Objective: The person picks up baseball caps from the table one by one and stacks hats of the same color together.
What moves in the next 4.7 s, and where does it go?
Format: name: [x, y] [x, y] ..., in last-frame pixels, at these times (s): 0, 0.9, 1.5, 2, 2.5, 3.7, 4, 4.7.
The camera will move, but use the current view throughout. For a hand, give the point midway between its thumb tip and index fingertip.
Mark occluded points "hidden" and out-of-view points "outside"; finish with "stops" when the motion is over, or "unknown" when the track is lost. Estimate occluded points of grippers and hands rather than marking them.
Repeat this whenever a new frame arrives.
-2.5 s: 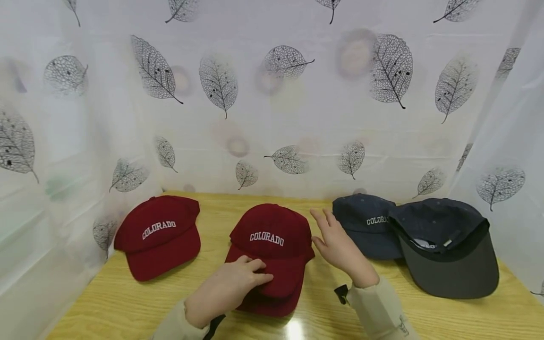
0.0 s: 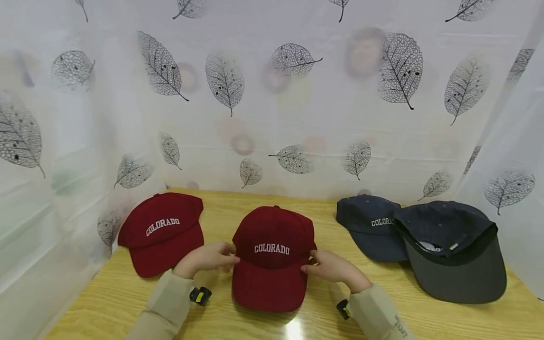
red Colorado baseball cap: [272, 258] [271, 259] [272, 259] [271, 260] [270, 259] [263, 248] stops
left hand: [238, 257] [261, 242] [247, 243] [238, 273] [241, 268] [235, 261] [234, 259] [224, 253]
right hand: [302, 264] [290, 241] [301, 246] [301, 278] [296, 277] [290, 265] stops

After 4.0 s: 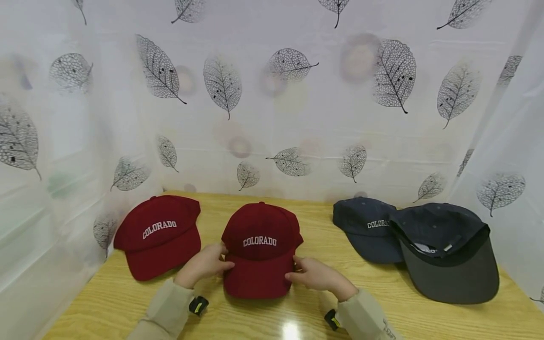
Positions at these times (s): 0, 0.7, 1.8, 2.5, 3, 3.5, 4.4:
red Colorado baseball cap: [159, 236] [159, 236] [159, 236] [159, 235] [159, 236] [161, 232] [167, 211]
left hand: [231, 261] [222, 254] [191, 253] [184, 256] [183, 256] [186, 248] [169, 223]

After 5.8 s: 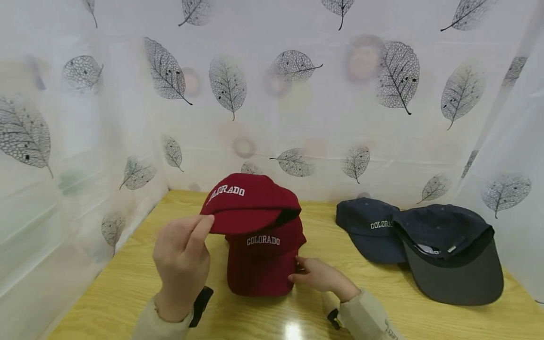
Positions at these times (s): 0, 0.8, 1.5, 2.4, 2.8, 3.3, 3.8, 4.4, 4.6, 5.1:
red Colorado baseball cap: [246, 204] [264, 217] [261, 237] [264, 247] [264, 248] [265, 247] [267, 250] [266, 251] [265, 252] [266, 246]
left hand: [204, 221] [259, 232] [267, 275] [264, 291] [227, 251] [234, 259] [236, 264] [245, 235] [261, 235] [266, 230]
right hand: [289, 267] [288, 268] [287, 271] [295, 259] [301, 253] [291, 255] [292, 259] [295, 235] [279, 237] [275, 234]

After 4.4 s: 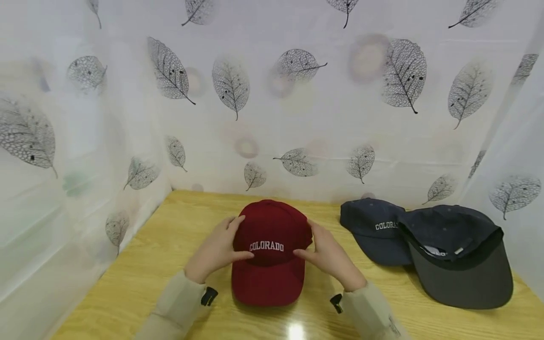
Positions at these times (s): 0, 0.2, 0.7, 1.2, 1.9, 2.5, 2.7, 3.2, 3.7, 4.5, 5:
red Colorado baseball cap: [269, 252] [269, 253] [270, 247] [271, 253] [271, 250] [267, 247] [259, 244] [247, 235] stops
left hand: [248, 236] [265, 236] [269, 231] [271, 239] [245, 256] [236, 261] [230, 258] [218, 250] [224, 245] [277, 251] [279, 255]
right hand: [299, 236] [283, 238] [279, 235] [280, 242] [310, 260] [297, 265] [290, 261] [275, 252] [280, 250] [308, 248] [340, 249]

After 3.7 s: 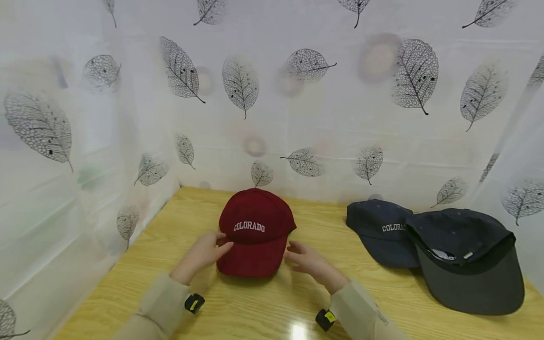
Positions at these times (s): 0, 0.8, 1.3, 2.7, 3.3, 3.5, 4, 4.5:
navy Colorado baseball cap: [383, 232] [383, 232] [383, 232] [383, 232] [383, 231] [383, 231] [383, 231] [387, 215]
left hand: [231, 242] [282, 249] [285, 254] [284, 255] stops
right hand: [286, 249] [314, 248] [346, 250] [380, 253] [395, 266] [395, 265] [401, 256] [411, 241]

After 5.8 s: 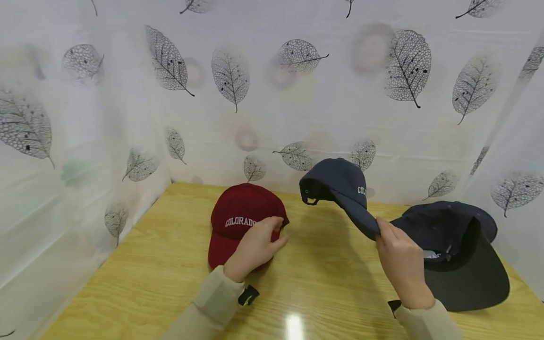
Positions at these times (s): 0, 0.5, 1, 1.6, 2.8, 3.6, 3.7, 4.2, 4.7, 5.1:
navy Colorado baseball cap: [343, 191] [326, 199] [311, 210] [298, 223] [323, 259] [328, 260] [329, 264] [330, 269] stops
left hand: [286, 230] [280, 217] [286, 213] [288, 216] [300, 231] [301, 239] [300, 243] [296, 252] [292, 259] [298, 267]
right hand: [380, 226] [370, 235] [354, 245] [320, 262] [367, 229] [369, 223] [368, 225] [363, 225] [367, 252] [358, 288]

